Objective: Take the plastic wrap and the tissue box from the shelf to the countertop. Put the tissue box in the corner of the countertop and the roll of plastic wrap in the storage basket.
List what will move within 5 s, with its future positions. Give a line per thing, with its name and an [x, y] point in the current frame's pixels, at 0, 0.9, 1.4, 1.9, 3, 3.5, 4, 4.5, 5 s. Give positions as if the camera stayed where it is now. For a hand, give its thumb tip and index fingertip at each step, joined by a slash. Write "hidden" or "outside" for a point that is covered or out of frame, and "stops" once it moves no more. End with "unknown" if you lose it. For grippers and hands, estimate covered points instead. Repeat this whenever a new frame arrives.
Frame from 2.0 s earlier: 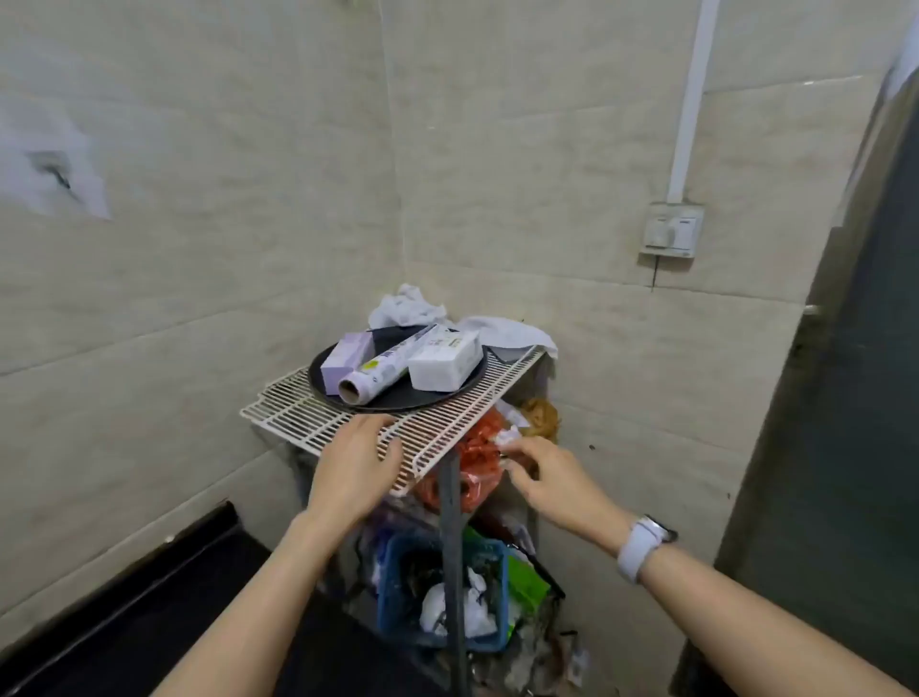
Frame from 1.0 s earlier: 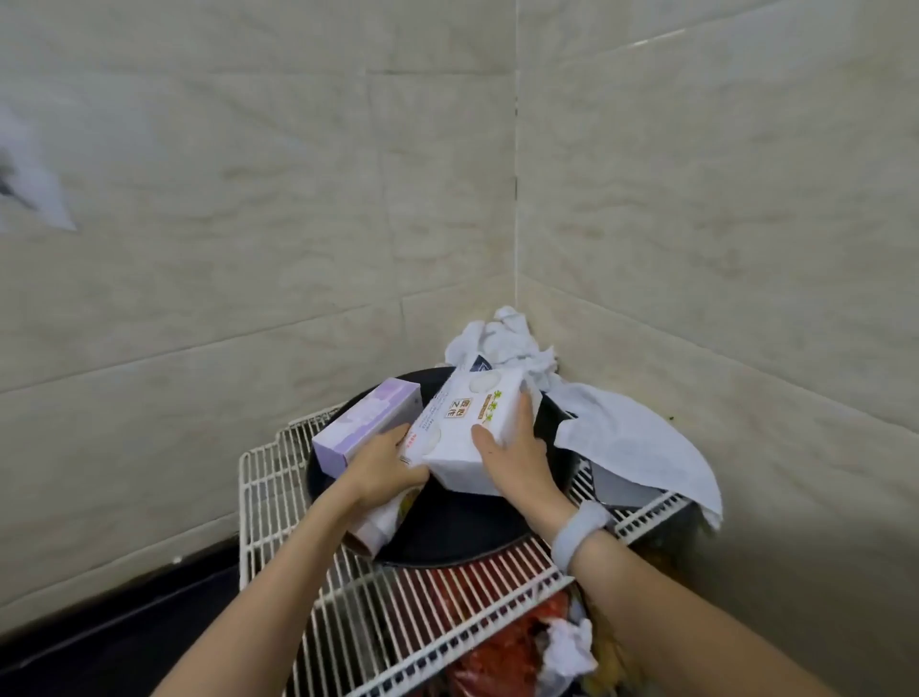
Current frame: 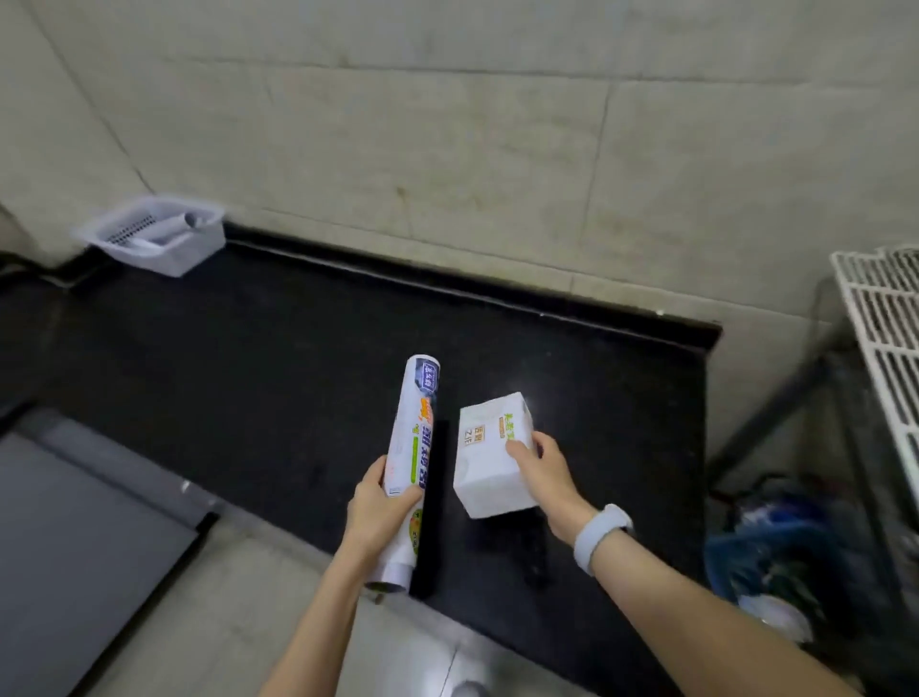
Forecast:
thick plastic wrap roll: [408, 469] [419, 376] hidden hidden [381, 397] [249, 487] outside outside outside
printed plastic wrap sleeve: [412, 457] [423, 371] hidden hidden [384, 387] [247, 469] outside outside outside
full white tissue box: [494, 454] [455, 395] hidden hidden [423, 402] [357, 454] [25, 481] outside outside
purple cardboard box: outside outside outside outside [517, 377] [517, 377] hidden hidden hidden
left hand: [422, 492]/[412, 461] [643, 302]/[637, 278] outside outside [401, 455]/[377, 403] [296, 532]/[262, 486] outside outside outside
right hand: [508, 445]/[518, 431] [765, 278]/[741, 277] outside outside [401, 427]/[432, 385] [359, 492]/[366, 429] [67, 508]/[69, 440] outside outside

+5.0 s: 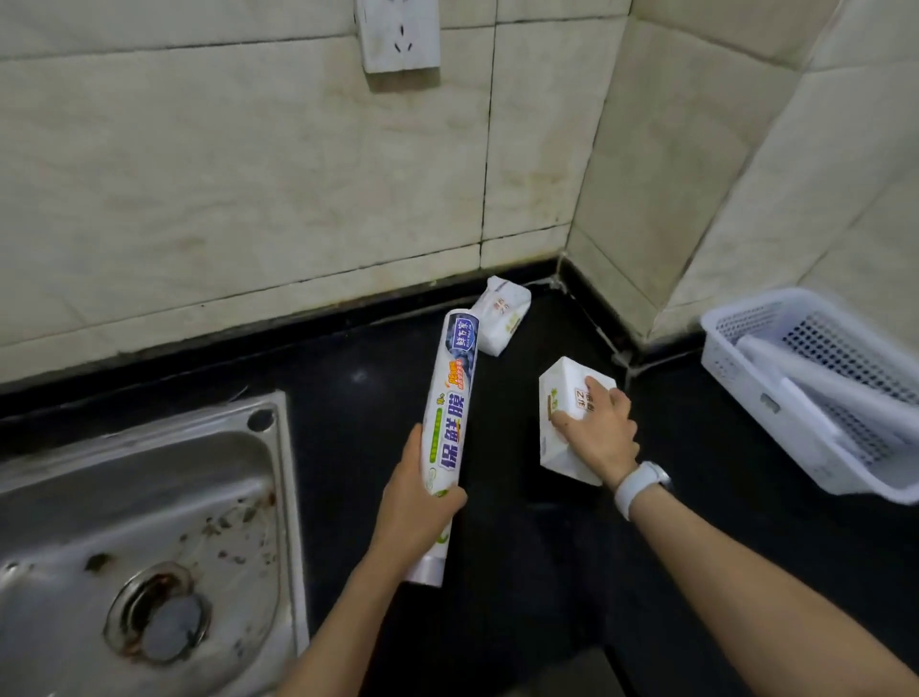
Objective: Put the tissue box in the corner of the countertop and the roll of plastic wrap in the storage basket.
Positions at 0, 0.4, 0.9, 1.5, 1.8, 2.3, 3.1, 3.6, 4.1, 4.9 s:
thick plastic wrap roll: [444, 443] [426, 344] [445, 328] [420, 327] [413, 331] [424, 334] [478, 373] [723, 556] [907, 684] [893, 405]
printed plastic wrap sleeve: [448, 424] [429, 335] [449, 320] [424, 319] [418, 324] [428, 328] [485, 369] [712, 535] [738, 530] [735, 509]
full white tissue box: [576, 418] [546, 331] [527, 332] [549, 337] [544, 335] [555, 307] [533, 282] stops
left hand: [462, 487]/[422, 417] [440, 380]/[406, 327] [455, 361]/[427, 311] [432, 361]/[403, 310] [426, 366]/[398, 313] [434, 369]/[408, 316] [467, 407]/[476, 362] [701, 552]/[696, 545] [746, 535]/[715, 478] [789, 376]/[763, 356]
right hand: [550, 412]/[589, 376] [513, 323]/[544, 302] [511, 360]/[509, 312] [504, 300]/[512, 307] [510, 288]/[523, 278] [530, 317]/[555, 301] [517, 340]/[500, 347] [755, 512]/[714, 505] outside [849, 396]/[866, 366]

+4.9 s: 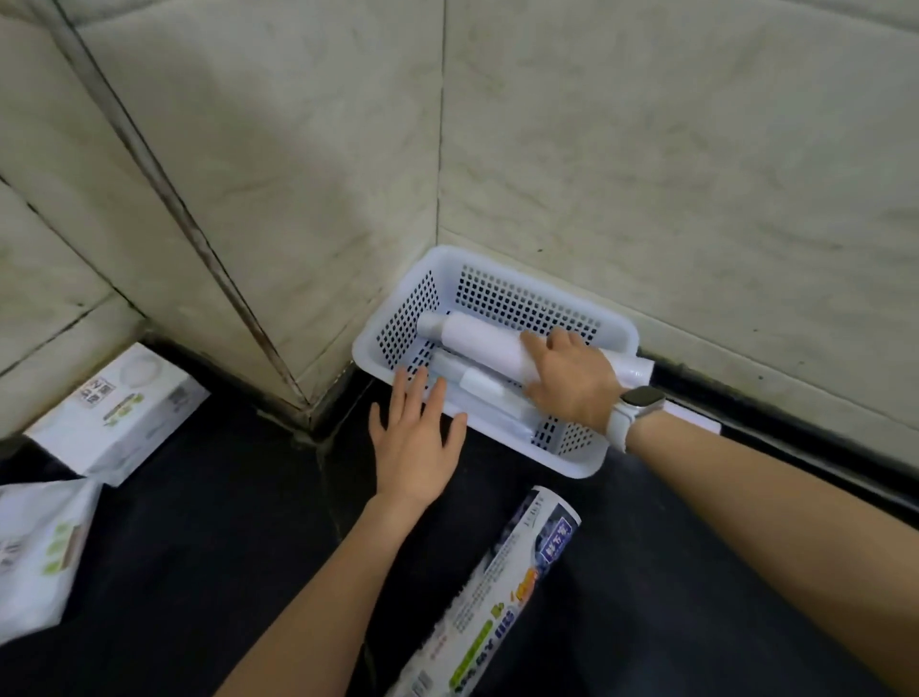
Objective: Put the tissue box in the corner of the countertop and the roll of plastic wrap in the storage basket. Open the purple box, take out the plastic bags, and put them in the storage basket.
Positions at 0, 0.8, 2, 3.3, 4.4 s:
thick plastic wrap roll: [560, 371] [545, 356] hidden hidden [550, 350]
left hand: [464, 408]/[439, 374] [459, 415]/[438, 377] outside outside outside
right hand: [526, 382]/[526, 335] [568, 394]/[546, 346] outside outside outside

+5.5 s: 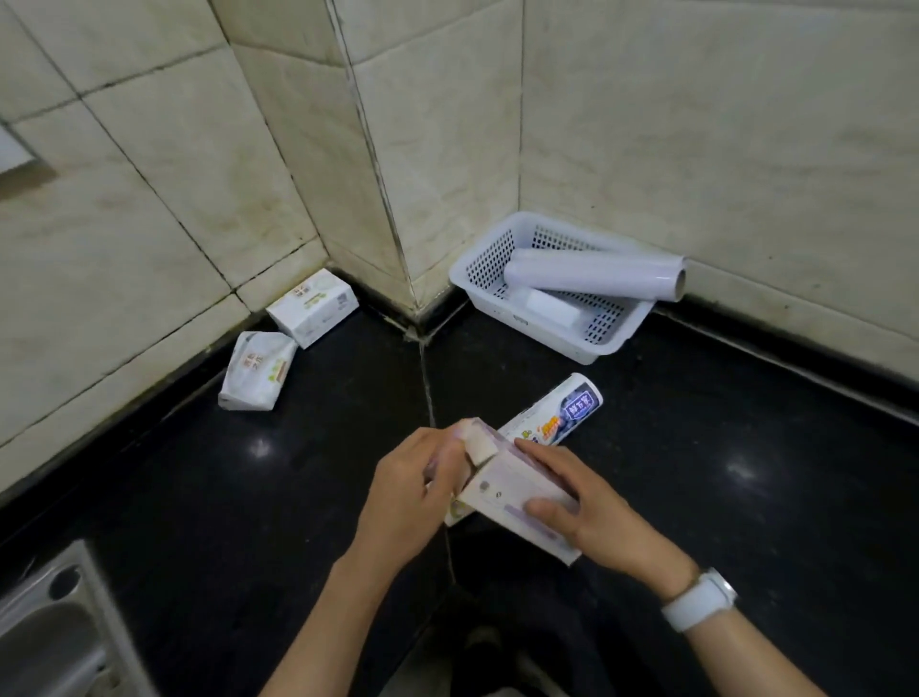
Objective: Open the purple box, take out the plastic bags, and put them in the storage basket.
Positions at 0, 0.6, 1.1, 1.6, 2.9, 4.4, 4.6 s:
purple cardboard box: [510, 489] [503, 379] [501, 383] [506, 392] [564, 456] [491, 421] [489, 418]
blue-striped folded plastic bags: hidden hidden [516, 383] [514, 392] [559, 463] [591, 296] [550, 289]
left hand: [466, 439]/[479, 456] [467, 353]/[487, 363] [464, 372]/[474, 349] [517, 425]/[503, 342] [586, 480]/[566, 376] [493, 353]/[490, 318] [511, 313]/[501, 292]
right hand: [519, 502]/[512, 440] [528, 405]/[537, 384] [547, 398]/[535, 395] [542, 402]/[533, 404] [562, 443]/[561, 444] [625, 300]/[631, 296] [579, 290]/[587, 289]

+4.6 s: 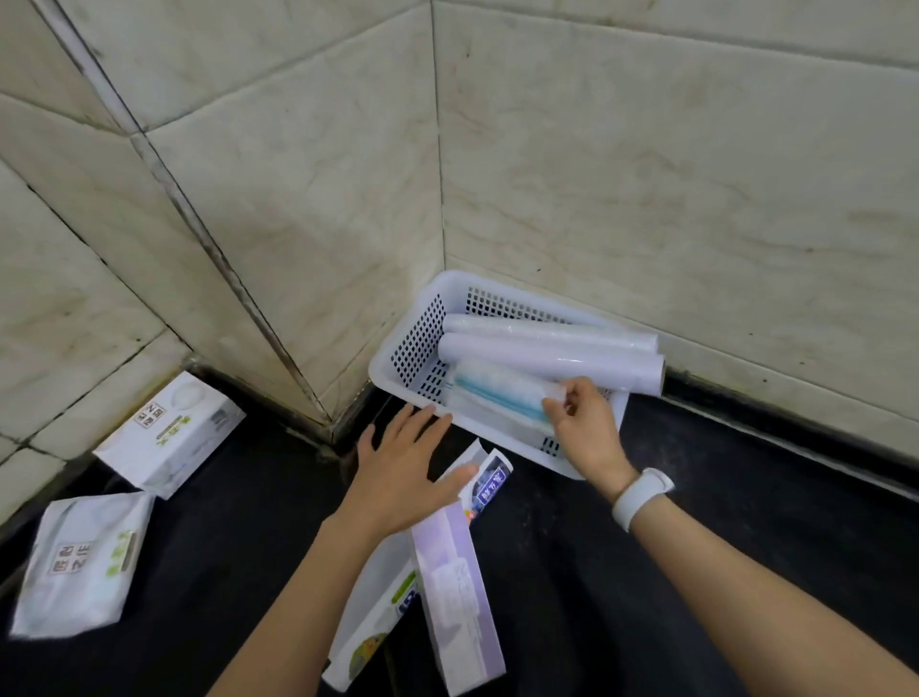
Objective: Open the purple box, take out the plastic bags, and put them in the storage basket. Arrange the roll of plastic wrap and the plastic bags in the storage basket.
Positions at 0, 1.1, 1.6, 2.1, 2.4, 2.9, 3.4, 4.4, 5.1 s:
thick plastic wrap roll: [550, 361] [550, 361] [550, 361] [550, 361] [550, 361] [550, 361] [550, 361] [540, 359] [551, 316]
crumpled white tissue pack: [82, 563] [82, 563] [82, 563] [82, 563] [88, 550] [85, 531] [157, 405] stops
blue-striped folded plastic bags: [510, 397] [472, 404] [478, 406] [478, 406] [478, 406] [478, 406] [478, 406] [478, 406] [495, 397]
left hand: [473, 466]/[447, 406] [450, 434]/[437, 390] [401, 426]/[399, 397] [272, 594]/[265, 565] [93, 599]/[33, 592] outside [115, 459]/[75, 441] [492, 405]/[478, 378] [492, 399]/[483, 371]
right hand: [546, 396]/[558, 397] [506, 418]/[480, 394] [503, 426]/[485, 411] [396, 526]/[383, 490] [216, 533]/[211, 502] [121, 514]/[118, 463] [187, 408]/[203, 389] [577, 387]/[572, 349] [608, 338]/[610, 294]

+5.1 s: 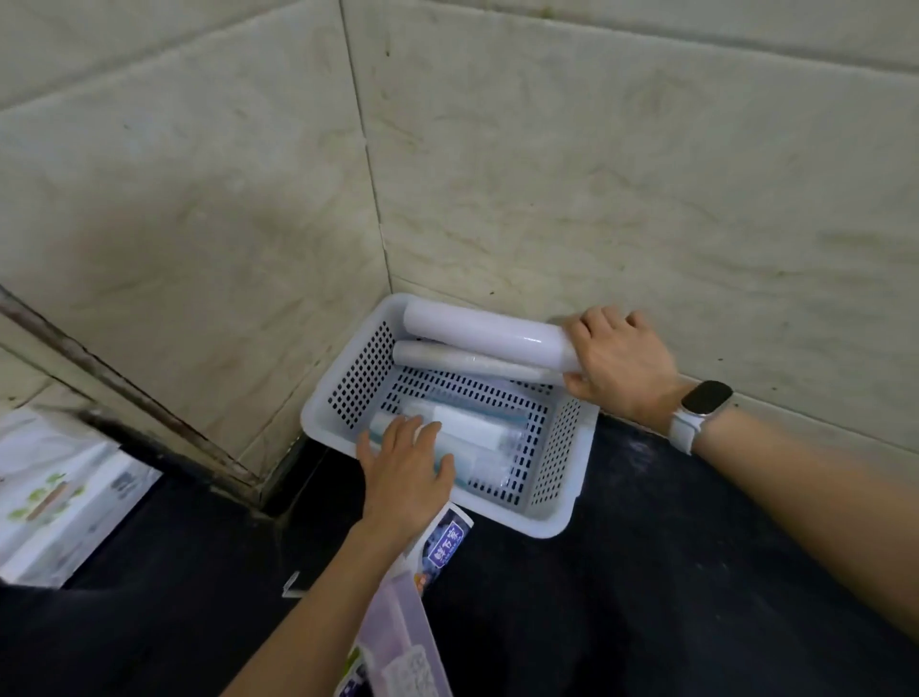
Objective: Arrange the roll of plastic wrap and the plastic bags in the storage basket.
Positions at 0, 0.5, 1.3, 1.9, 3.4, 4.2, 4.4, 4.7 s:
thick plastic wrap roll: [510, 341] [515, 335] [504, 361] stops
blue-striped folded plastic bags: [442, 451] [439, 440] [439, 440] [438, 448] [389, 422] [370, 386] [381, 392] [398, 439]
thin plastic wrap roll: [488, 365] [496, 395] [487, 392] [497, 394] stops
white and clear folded plastic bags: [467, 424] [467, 424] [467, 424] [467, 424] [451, 442] [426, 443] [461, 422] [492, 396]
left hand: [444, 445]/[434, 411] [495, 420]/[481, 364] [469, 426]/[456, 377] [411, 448]/[412, 430] [336, 426]/[348, 427] [332, 406]/[338, 404] [365, 389]/[367, 389] [394, 417]/[398, 424]
right hand: [569, 371]/[569, 321] [570, 362]/[566, 312] [569, 449]/[540, 395] [478, 472]/[468, 446] [455, 460]/[460, 420] [451, 471]/[458, 473] [487, 442]/[483, 436] [508, 415]/[502, 372]

